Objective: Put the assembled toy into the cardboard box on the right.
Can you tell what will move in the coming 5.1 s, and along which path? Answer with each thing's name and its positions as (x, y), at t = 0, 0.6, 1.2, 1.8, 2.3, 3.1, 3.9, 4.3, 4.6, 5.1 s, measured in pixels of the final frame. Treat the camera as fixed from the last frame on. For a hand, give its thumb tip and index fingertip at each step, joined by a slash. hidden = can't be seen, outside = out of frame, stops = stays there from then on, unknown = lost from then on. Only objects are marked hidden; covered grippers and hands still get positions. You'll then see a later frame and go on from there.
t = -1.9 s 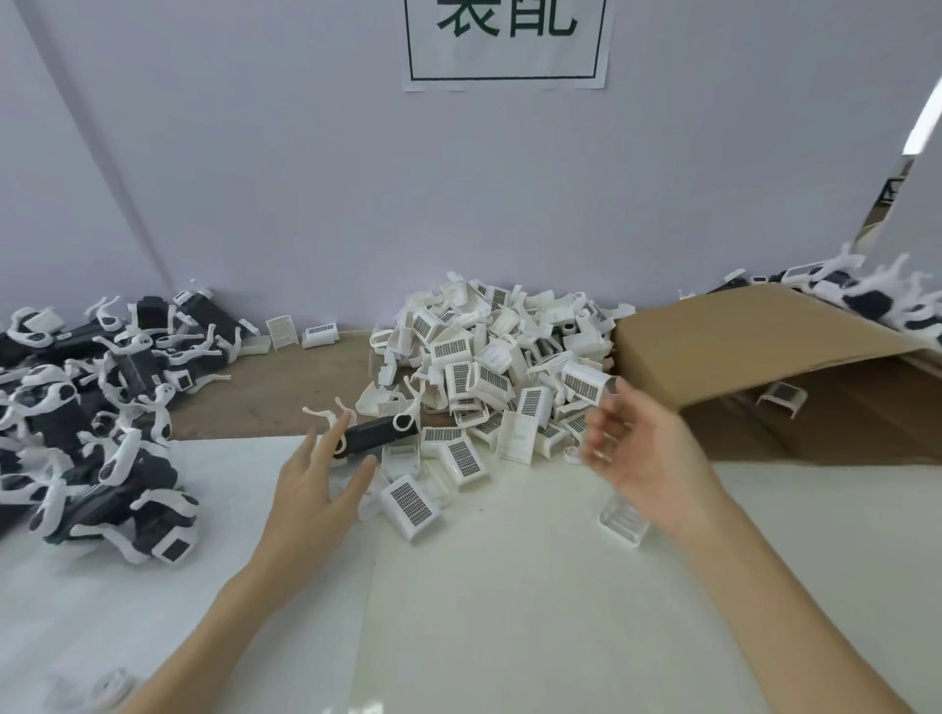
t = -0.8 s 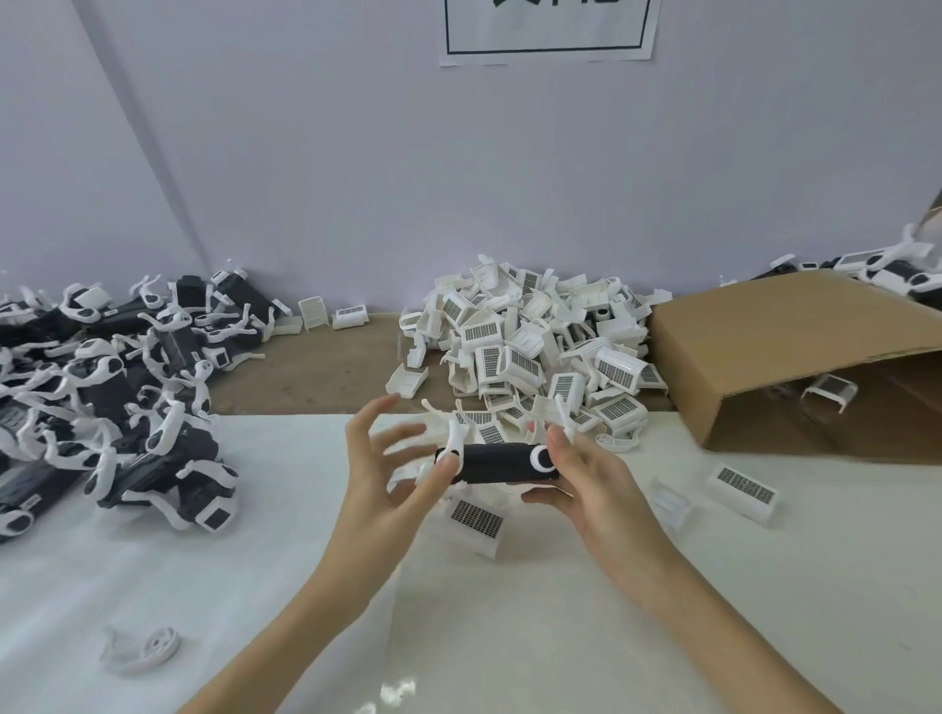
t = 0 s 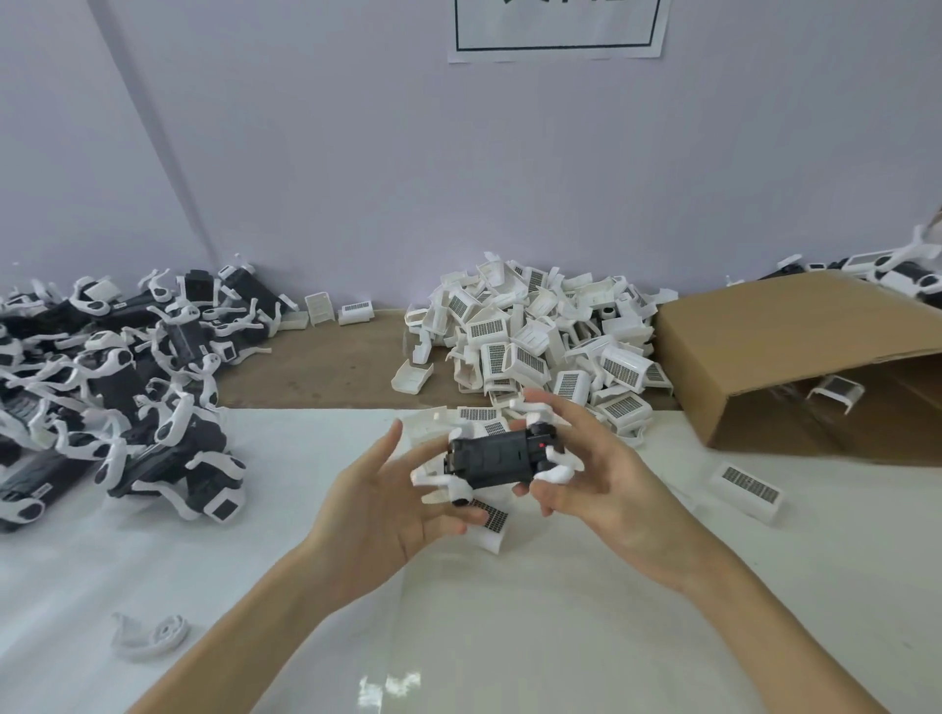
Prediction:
black and white toy robot dog: (497, 458) (489, 459) (503, 509) (497, 493) (498, 480) (497, 466) (502, 457) (479, 471) (487, 479) (493, 481)
left hand: (412, 421)/(474, 446) (446, 443)/(460, 427) (539, 537)/(510, 445) (462, 461)/(496, 449) (487, 530)/(473, 425) (468, 463)/(469, 433) (449, 518)/(469, 444) (459, 475)/(455, 419) (495, 522)/(463, 432) (453, 462)/(486, 429)
right hand: (526, 486)/(526, 396) (510, 466)/(498, 443) (499, 523)/(476, 463) (501, 512)/(488, 453) (507, 501)/(522, 431) (532, 443)/(525, 434) (550, 435)/(518, 419) (506, 518)/(509, 430) (506, 520)/(497, 436) (498, 514)/(499, 436)

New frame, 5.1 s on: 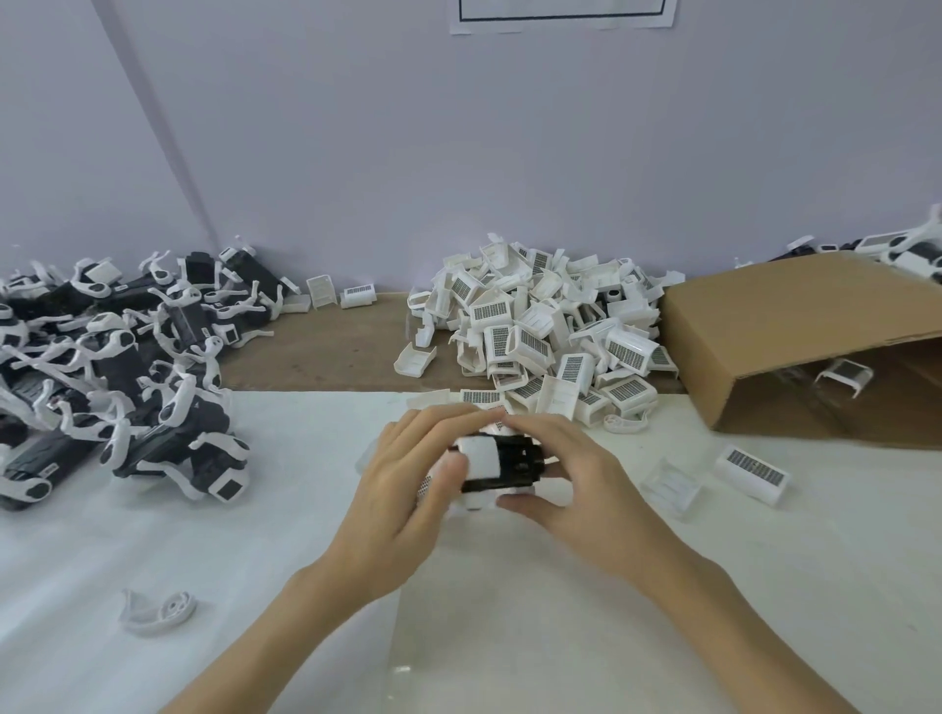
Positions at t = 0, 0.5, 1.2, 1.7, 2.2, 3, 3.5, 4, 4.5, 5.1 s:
black and white toy robot dog: (496, 462) (416, 419) (418, 435) (466, 467) (472, 470) (486, 469) (494, 454) (493, 457) (487, 463) (495, 456)
white cover with dark grid: (433, 496) (433, 496) (546, 433) (525, 422) (474, 451) (489, 451) (495, 459) (496, 462) (492, 466) (506, 442)
left hand: (456, 442)/(490, 410) (388, 388)/(368, 371) (378, 400)/(376, 398) (440, 420)/(432, 416) (404, 424)/(433, 422) (490, 479)/(483, 439) (471, 458)/(447, 400) (471, 464)/(458, 405) (473, 455)/(462, 411) (472, 443)/(477, 437)
right hand: (501, 495)/(502, 418) (520, 435)/(521, 403) (561, 430)/(554, 414) (549, 424)/(534, 410) (489, 481)/(472, 441) (493, 493)/(491, 433) (493, 476)/(503, 430) (492, 470)/(509, 444) (501, 465)/(499, 415) (497, 480)/(494, 429)

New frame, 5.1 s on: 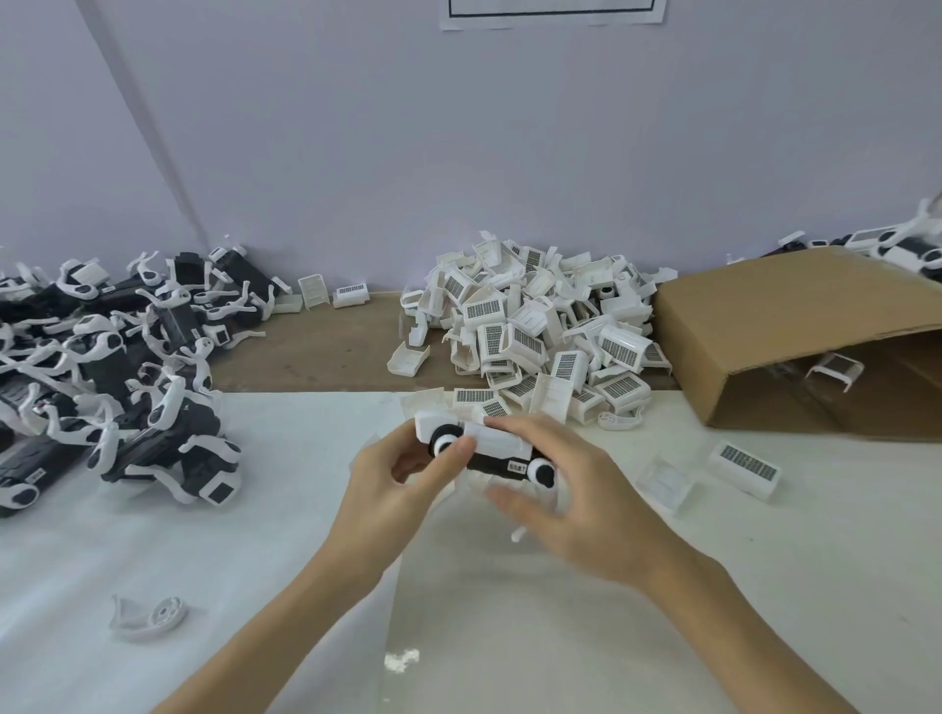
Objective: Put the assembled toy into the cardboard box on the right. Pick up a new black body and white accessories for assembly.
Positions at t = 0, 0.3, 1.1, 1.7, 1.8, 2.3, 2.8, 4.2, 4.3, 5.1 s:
black and white toy robot dog: (489, 455) (485, 466) (503, 453) (488, 452) (485, 461) (492, 453) (502, 470) hidden hidden hidden
white cover with dark grid: (497, 442) (492, 450) (498, 448) (503, 447) (501, 458) (497, 459) (508, 461) hidden hidden hidden
black and white toy robot dog: (168, 459) (168, 459) (168, 459) (168, 459) (168, 459) (168, 459) (168, 459) (168, 459) (118, 447) (480, 381)
left hand: (465, 443)/(471, 437) (481, 455)/(466, 407) (498, 474)/(481, 424) (482, 474)/(463, 416) (474, 486)/(459, 402) (477, 469)/(462, 437) (488, 482)/(469, 426) (240, 436)/(204, 408) (209, 451)/(210, 425) (465, 401)/(459, 375)
right hand: (491, 479)/(487, 428) (489, 491)/(487, 439) (498, 480)/(511, 432) (497, 465)/(493, 419) (513, 455)/(493, 446) (494, 479)/(513, 436) (535, 429)/(507, 461) (534, 423)/(512, 444) (534, 422)/(512, 444) (549, 394)/(528, 385)

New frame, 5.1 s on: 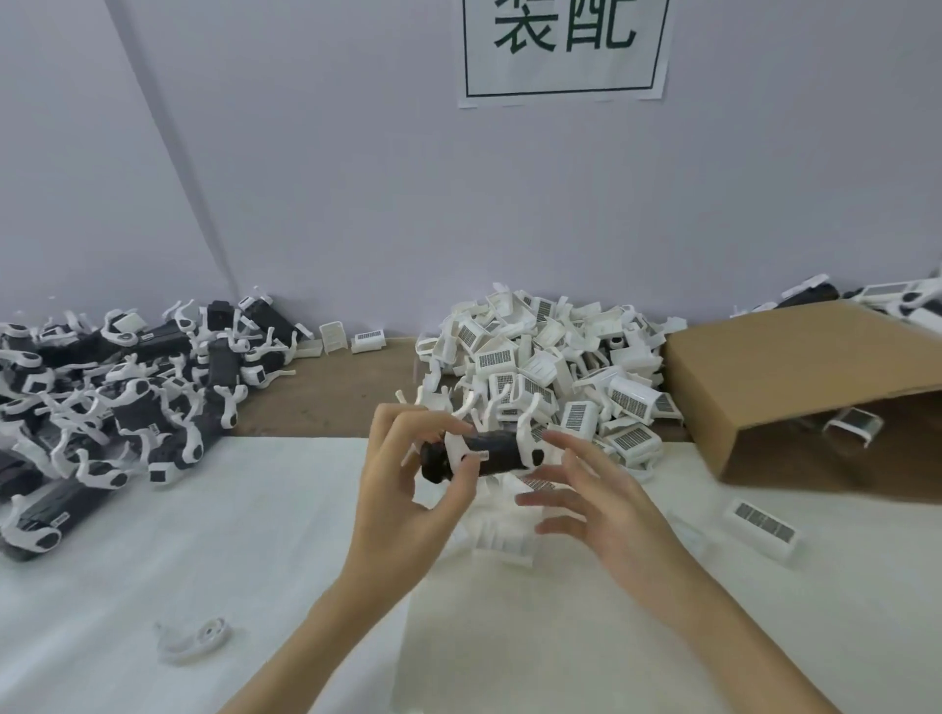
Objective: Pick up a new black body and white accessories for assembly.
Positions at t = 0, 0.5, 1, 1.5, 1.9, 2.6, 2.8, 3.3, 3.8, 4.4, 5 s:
black and white toy robot dog: (483, 453) (523, 477) (535, 466) (538, 485) (533, 477) (507, 470) (520, 474) (530, 483) (521, 486) (504, 477) (523, 504)
left hand: (474, 457)/(468, 432) (504, 475)/(472, 419) (506, 491)/(500, 442) (467, 480)/(486, 440) (485, 474)/(504, 457) (513, 502)/(512, 486) (509, 492)/(508, 466) (465, 441)/(499, 442) (495, 523)/(487, 435) (481, 458)/(473, 440) (488, 448)/(492, 507)
right hand: (556, 449)/(536, 438) (570, 454)/(551, 446) (559, 475)/(566, 416) (578, 471)/(558, 452) (563, 472)/(558, 437) (523, 508)/(522, 467) (544, 508)/(538, 475) (546, 502)/(554, 459) (543, 519)/(557, 441) (539, 486)/(538, 462) (572, 454)/(541, 479)

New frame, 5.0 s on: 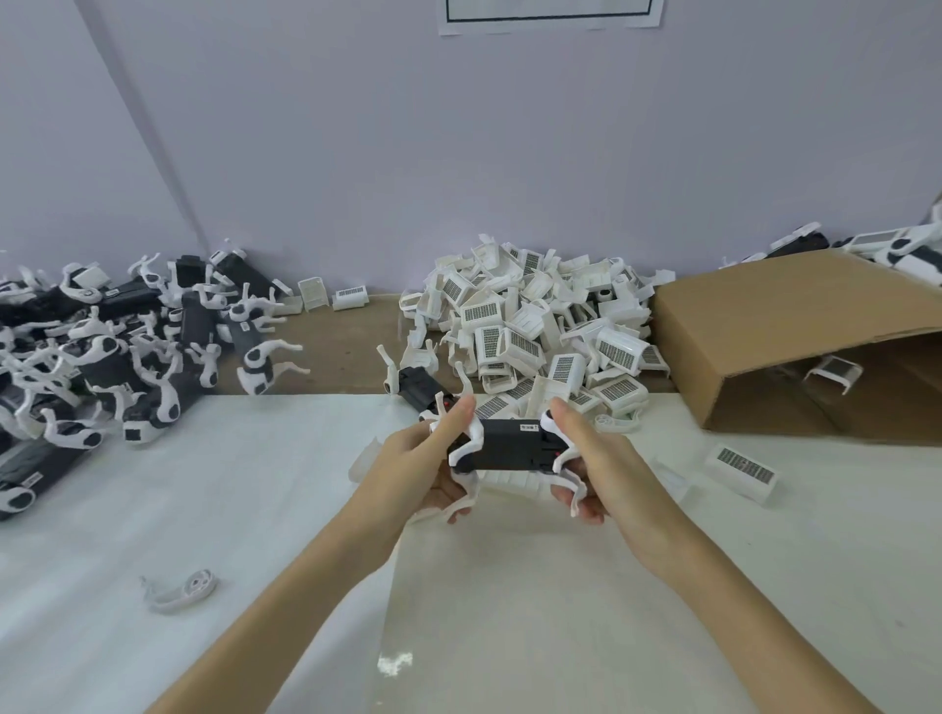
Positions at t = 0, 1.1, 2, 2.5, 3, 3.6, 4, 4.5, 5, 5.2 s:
black and white toy robot dog: (509, 445) (484, 432) (472, 452) (497, 476) (508, 458) (515, 454) (503, 441) (503, 435) (495, 451) (503, 453)
white cover with dark grid: (511, 483) (511, 483) (547, 412) (509, 444) (514, 443) (519, 442) (509, 443) (506, 444) (503, 454) (509, 449)
left hand: (473, 397)/(478, 456) (442, 394)/(464, 374) (418, 393)/(427, 413) (452, 413)/(467, 428) (501, 441)/(493, 411) (507, 455)/(502, 425) (494, 434)/(466, 389) (484, 432)/(472, 401) (485, 429)/(482, 402) (495, 424)/(482, 395)
right hand: (559, 400)/(528, 428) (510, 472)/(517, 407) (550, 438)/(563, 386) (503, 444)/(504, 405) (497, 479)/(509, 421) (504, 469)/(511, 415) (516, 460)/(523, 400) (515, 457)/(520, 388) (499, 470)/(511, 403) (512, 450)/(521, 400)

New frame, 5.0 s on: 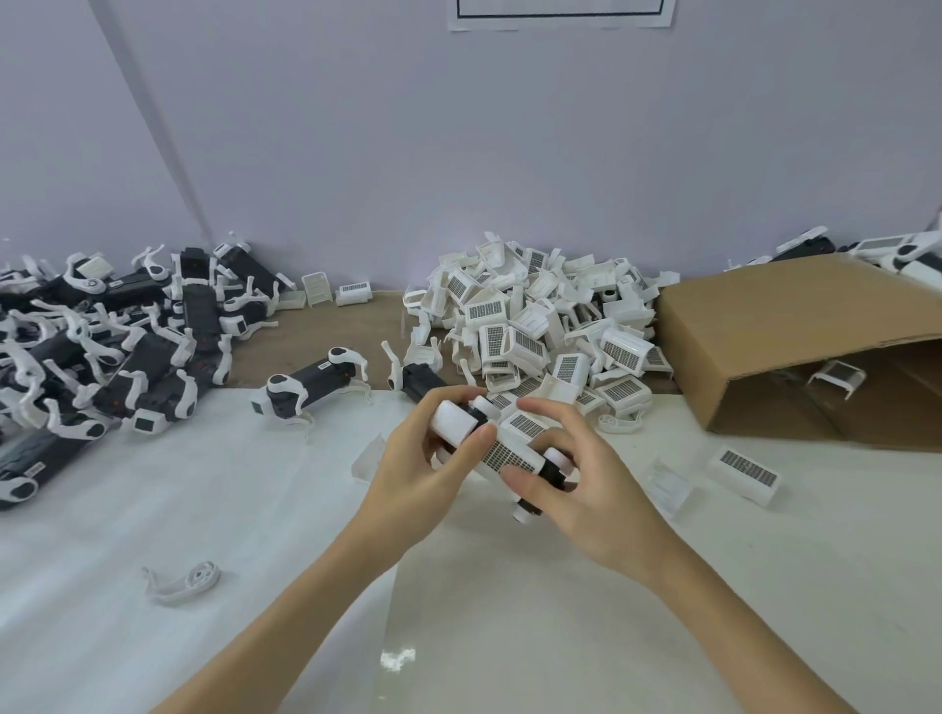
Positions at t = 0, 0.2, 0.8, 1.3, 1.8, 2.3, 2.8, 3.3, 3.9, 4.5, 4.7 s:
black and white toy robot dog: (500, 449) (509, 451) (506, 453) (527, 448) (520, 445) (510, 444) (488, 429) (495, 440) (509, 433) outside hidden
white cover with dark grid: (511, 452) (518, 446) (521, 444) (526, 442) (532, 441) (513, 444) (488, 407) (501, 415) (516, 424) hidden hidden
left hand: (491, 427)/(488, 399) (502, 422)/(488, 393) (513, 431)/(484, 423) (540, 460)/(517, 426) (495, 410)/(503, 405) (491, 470)/(479, 390) (458, 380)/(472, 445) (457, 386)/(465, 446) (473, 432)/(472, 392) (446, 419)/(452, 411) (465, 431)/(470, 408)
right hand: (504, 468)/(517, 402) (518, 448)/(527, 398) (504, 480)/(506, 419) (532, 471)/(516, 416) (510, 472)/(516, 404) (555, 471)/(551, 406) (563, 415)/(533, 382) (547, 426)/(522, 403) (547, 445)/(537, 442) (703, 332)/(629, 348) (633, 378)/(591, 390)

